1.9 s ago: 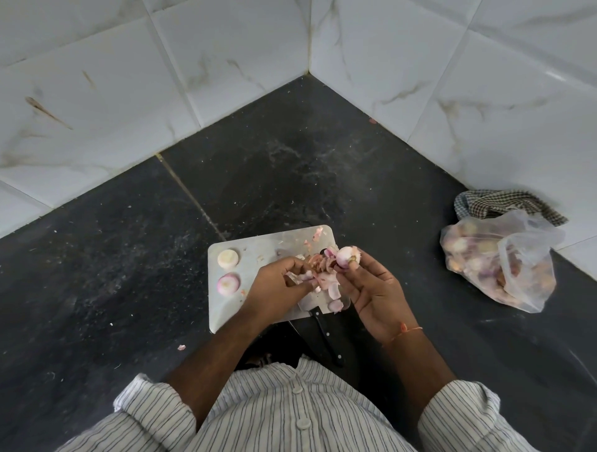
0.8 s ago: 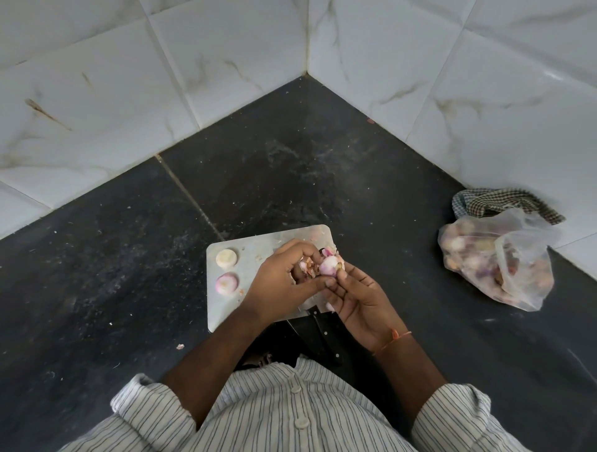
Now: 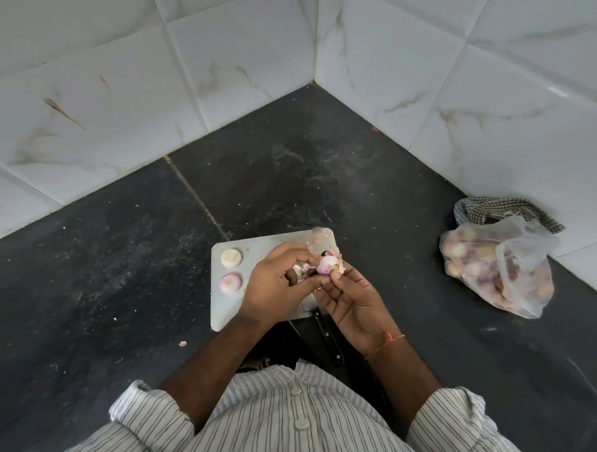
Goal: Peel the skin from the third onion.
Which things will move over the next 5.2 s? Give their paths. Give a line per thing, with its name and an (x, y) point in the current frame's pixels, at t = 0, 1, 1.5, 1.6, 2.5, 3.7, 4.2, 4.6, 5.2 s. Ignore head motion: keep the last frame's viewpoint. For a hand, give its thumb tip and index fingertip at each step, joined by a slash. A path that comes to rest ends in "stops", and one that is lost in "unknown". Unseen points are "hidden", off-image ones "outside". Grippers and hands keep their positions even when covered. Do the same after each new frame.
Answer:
small pale pink onion: (328, 265) (321, 265) (319, 268) (318, 265) (326, 266) (323, 261) (324, 262) (340, 254) (329, 265)
left hand: (324, 279)/(316, 263) (317, 278)/(307, 271) (318, 280)/(306, 272) (317, 279)/(307, 271) (320, 278)/(319, 273) (319, 272)/(318, 267) (320, 278)/(320, 274) (320, 278)/(316, 272) (322, 268)/(326, 256)
right hand: (331, 274)/(322, 260) (325, 274)/(314, 262) (324, 271)/(311, 265) (323, 268)/(311, 265) (328, 269)/(317, 261) (328, 262)/(321, 255) (326, 261)/(323, 254) (340, 255)/(344, 244) (329, 275)/(331, 256)

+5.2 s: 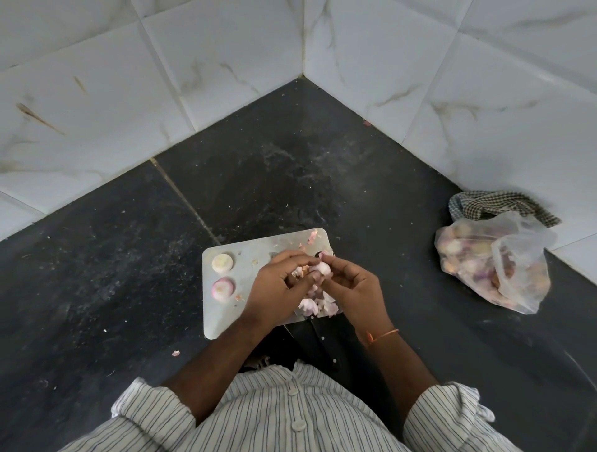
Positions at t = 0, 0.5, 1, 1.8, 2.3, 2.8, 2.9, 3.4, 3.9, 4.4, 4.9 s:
left hand: (315, 272)/(319, 260) (313, 276)/(311, 268) (314, 270)/(309, 266) (309, 271)/(309, 270) (317, 276)/(316, 260) (314, 278)/(309, 272) (314, 276)/(306, 271) (313, 281)/(309, 273) (319, 285)/(311, 265) (315, 280)/(315, 272) (313, 272)/(318, 270)
right hand: (322, 279)/(324, 259) (319, 280)/(322, 260) (315, 278)/(319, 254) (322, 272)/(324, 256) (322, 276)/(322, 259) (322, 272)/(321, 258) (323, 271)/(322, 258) (324, 269)/(314, 265) (323, 273)/(314, 262) (323, 277)/(318, 260) (324, 280)/(325, 256)

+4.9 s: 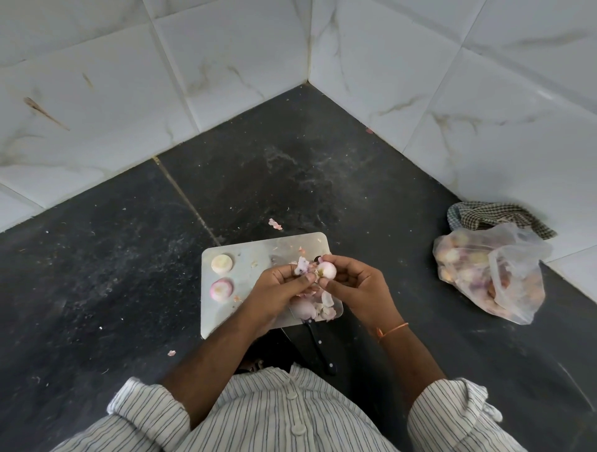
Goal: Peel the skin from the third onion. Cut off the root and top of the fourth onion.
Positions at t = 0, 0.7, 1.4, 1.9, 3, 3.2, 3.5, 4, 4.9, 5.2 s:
small pale pink onion: (326, 271) (344, 272) (264, 275) (244, 280) (200, 279) (225, 282) (262, 293) (267, 293) stops
black-handled kitchen knife: (308, 322) (308, 322) (292, 308) (306, 300) (266, 342) (286, 324) (306, 316) (289, 319) (285, 314) (282, 310)
pile of onion skins: (315, 298) (315, 298) (315, 298) (310, 290) (314, 284) stops
left hand: (313, 275)/(317, 273) (329, 288)/(325, 255) (270, 285)/(270, 263) (247, 286)/(245, 264) (210, 288)/(200, 266) (231, 291)/(227, 270) (264, 291)/(265, 276) (267, 295)/(266, 286) (269, 292)/(271, 283) (270, 296)/(270, 281)
right hand: (323, 284)/(325, 260) (346, 279)/(344, 268) (305, 325)/(320, 330) (317, 333)/(320, 346) (280, 371)/(290, 386) (294, 357)/(302, 375) (307, 349)/(315, 358) (293, 352)/(298, 365) (287, 349)/(293, 361) (281, 342)/(289, 356)

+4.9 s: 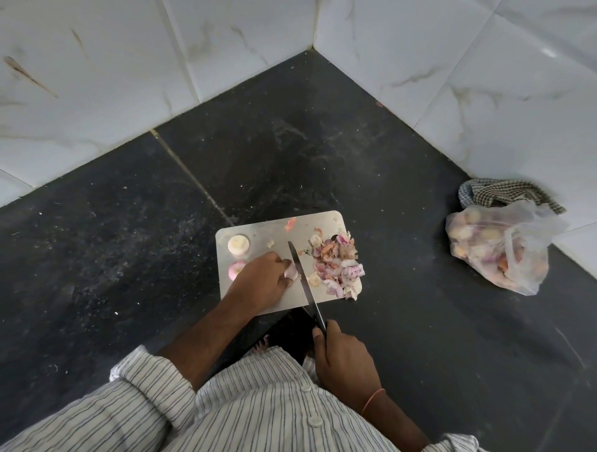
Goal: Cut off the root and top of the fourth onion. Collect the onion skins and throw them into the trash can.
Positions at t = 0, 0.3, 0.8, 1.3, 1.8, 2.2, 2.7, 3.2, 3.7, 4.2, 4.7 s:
small pale pink onion: (290, 271) (289, 272) (290, 272) (291, 272) (284, 267) (286, 267) (278, 272) (271, 273) (268, 269) stops
black-handled kitchen knife: (309, 294) (305, 290) (308, 293) (305, 289) (315, 300) (327, 287) (321, 281) (311, 271) (312, 265) (315, 276) (312, 283)
left hand: (290, 272)/(289, 263) (291, 276)/(288, 261) (289, 269)/(287, 260) (291, 274)/(288, 262) (286, 270)/(282, 264) (287, 272)/(284, 263) (276, 274)/(275, 255) (263, 297)/(220, 236) (262, 276)/(250, 238) (255, 274)/(236, 229) (193, 338)/(196, 315)
right hand: (315, 327)/(320, 338) (309, 321)/(316, 334) (313, 326)/(319, 338) (307, 318)/(315, 332) (321, 334)/(326, 344) (330, 317)/(334, 334) (328, 302)/(337, 307) (299, 297)/(304, 286) (270, 278)/(267, 261) (311, 297)/(337, 295) (327, 324)/(342, 331)

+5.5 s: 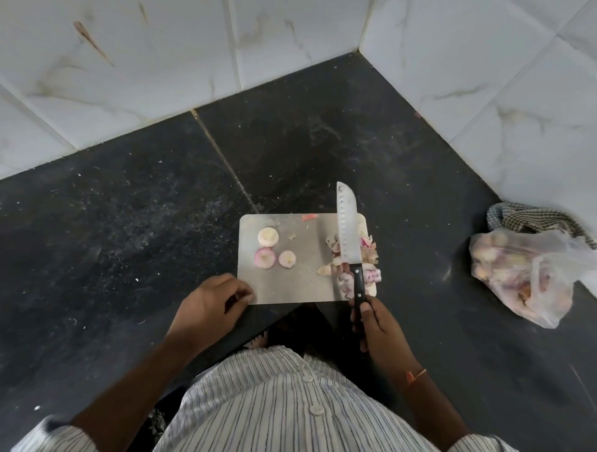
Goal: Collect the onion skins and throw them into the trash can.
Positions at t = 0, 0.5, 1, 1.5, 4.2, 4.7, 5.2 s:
black-handled kitchen knife: (353, 256) (342, 206) (306, 196) stops
pile of onion skins: (358, 261) (358, 261) (358, 261) (354, 264) (337, 256) (333, 249) (331, 269)
left hand: (249, 299)/(250, 296) (300, 301)/(307, 292) (306, 319)/(306, 294) (328, 298)/(328, 275) unknown
right hand: (364, 304)/(351, 314) (392, 215)/(386, 209) (359, 201)/(347, 189) (351, 317)/(352, 254) (331, 254)/(330, 238) (337, 248)/(334, 235) (367, 247)/(363, 233)

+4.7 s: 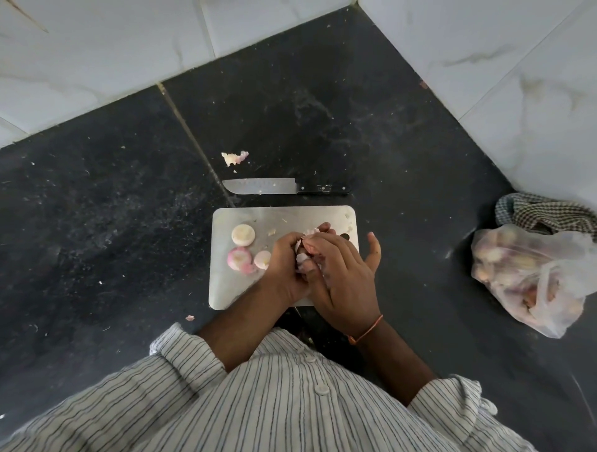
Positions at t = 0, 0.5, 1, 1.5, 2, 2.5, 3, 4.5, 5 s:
pile of onion skins: (308, 258) (310, 274) (290, 303) (287, 300) (284, 298) (292, 307) (282, 314) (233, 322) (229, 342)
right hand: (313, 256)/(311, 239) (348, 255)/(347, 236) (294, 305)/(290, 286) (288, 325)/(290, 305) (312, 262)/(306, 251) (312, 271)/(306, 267) (292, 289)/(279, 287) (239, 289)/(240, 290) (234, 310)/(238, 314)

